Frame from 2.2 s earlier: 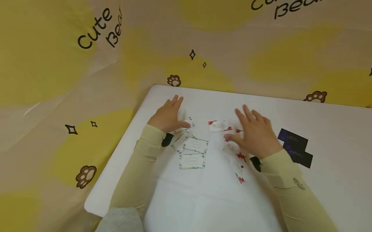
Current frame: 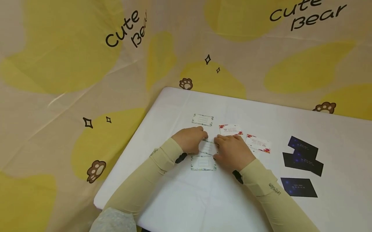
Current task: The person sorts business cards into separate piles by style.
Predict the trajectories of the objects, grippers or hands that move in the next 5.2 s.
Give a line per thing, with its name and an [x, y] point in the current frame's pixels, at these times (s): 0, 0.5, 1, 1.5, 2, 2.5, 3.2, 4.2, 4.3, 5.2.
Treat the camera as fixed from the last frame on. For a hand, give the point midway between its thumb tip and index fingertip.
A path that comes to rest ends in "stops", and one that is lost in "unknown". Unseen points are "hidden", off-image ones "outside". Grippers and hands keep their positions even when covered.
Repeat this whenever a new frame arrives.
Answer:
white card with green leaf border: [208, 148] [208, 147] [208, 142] [208, 140] [202, 118] stops
left hand: [200, 145] [199, 146] [202, 142] [202, 139] [196, 115] [196, 116] [195, 134] [181, 144] [181, 145] [185, 147]
right hand: [213, 149] [213, 148] [213, 142] [214, 142] [206, 120] [206, 121] [202, 135] [195, 144] stops

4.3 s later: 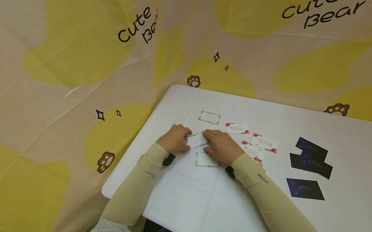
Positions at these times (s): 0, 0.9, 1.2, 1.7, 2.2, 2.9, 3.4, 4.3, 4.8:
white card with green leaf border: [196, 140] [198, 142] [199, 142] [202, 140] [209, 116] stops
left hand: [188, 141] [192, 143] [194, 143] [198, 140] [205, 114] [203, 115] [201, 156] [198, 163] [199, 160]
right hand: [202, 141] [202, 143] [203, 142] [207, 139] [216, 117] [213, 118] [212, 156] [212, 164] [213, 159]

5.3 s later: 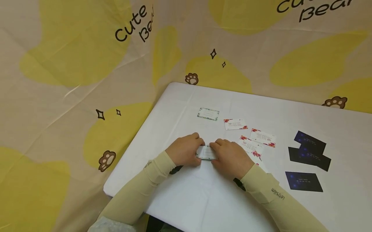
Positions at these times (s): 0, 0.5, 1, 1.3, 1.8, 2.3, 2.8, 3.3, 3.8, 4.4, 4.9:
white card with green leaf border: [206, 153] [210, 116] [209, 113] stops
white card with red flowers: [235, 124] [235, 124] [235, 124] [235, 124] [235, 124] [235, 124] [235, 124] [237, 123] [237, 123] [241, 121] [245, 121]
left hand: [199, 154] [202, 116] [202, 110] [202, 111] [203, 112] [244, 171] [240, 155] [230, 124] [232, 122] [237, 119] [253, 150]
right hand: [212, 154] [217, 118] [214, 114] [215, 115] [218, 119] [247, 162] [255, 151] [241, 124] [241, 123] [247, 122] [261, 157]

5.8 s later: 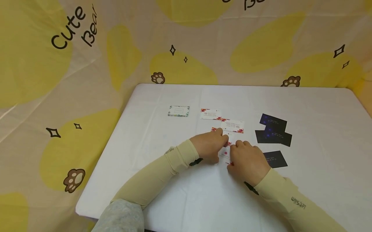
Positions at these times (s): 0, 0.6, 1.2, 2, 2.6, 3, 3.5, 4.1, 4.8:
white card with red flowers and red dot: [225, 155] [222, 148] [207, 113] [207, 112] [207, 112] [207, 112] [207, 112] hidden hidden
white card with red flowers: [232, 126] [232, 126] [232, 125] [230, 125] [234, 126] [235, 127] [234, 127] [213, 113] [206, 114]
left hand: [218, 153] [219, 148] [203, 111] [223, 123] [229, 124] [231, 124] [231, 124] [210, 112] [202, 113]
right hand: [232, 165] [228, 153] [211, 113] [234, 124] [236, 128] [236, 129] [235, 130] [216, 115] [211, 115]

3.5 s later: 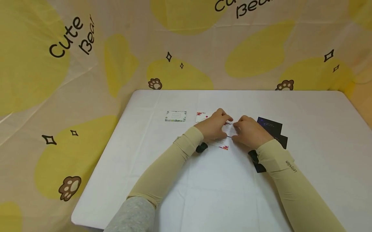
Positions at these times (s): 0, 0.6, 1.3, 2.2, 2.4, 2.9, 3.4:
white card with red flowers: [230, 130] [209, 117] [202, 118] [206, 118] [206, 118] hidden hidden
white card with red flowers: [221, 143] [221, 143] [221, 143] [216, 140] [216, 142] [213, 128] [206, 118]
left hand: [227, 128] [207, 116] [199, 117] [210, 140] [210, 142] [207, 126] [197, 116]
right hand: [231, 133] [213, 118] [207, 119] [220, 147] [219, 145] [216, 130] [209, 119]

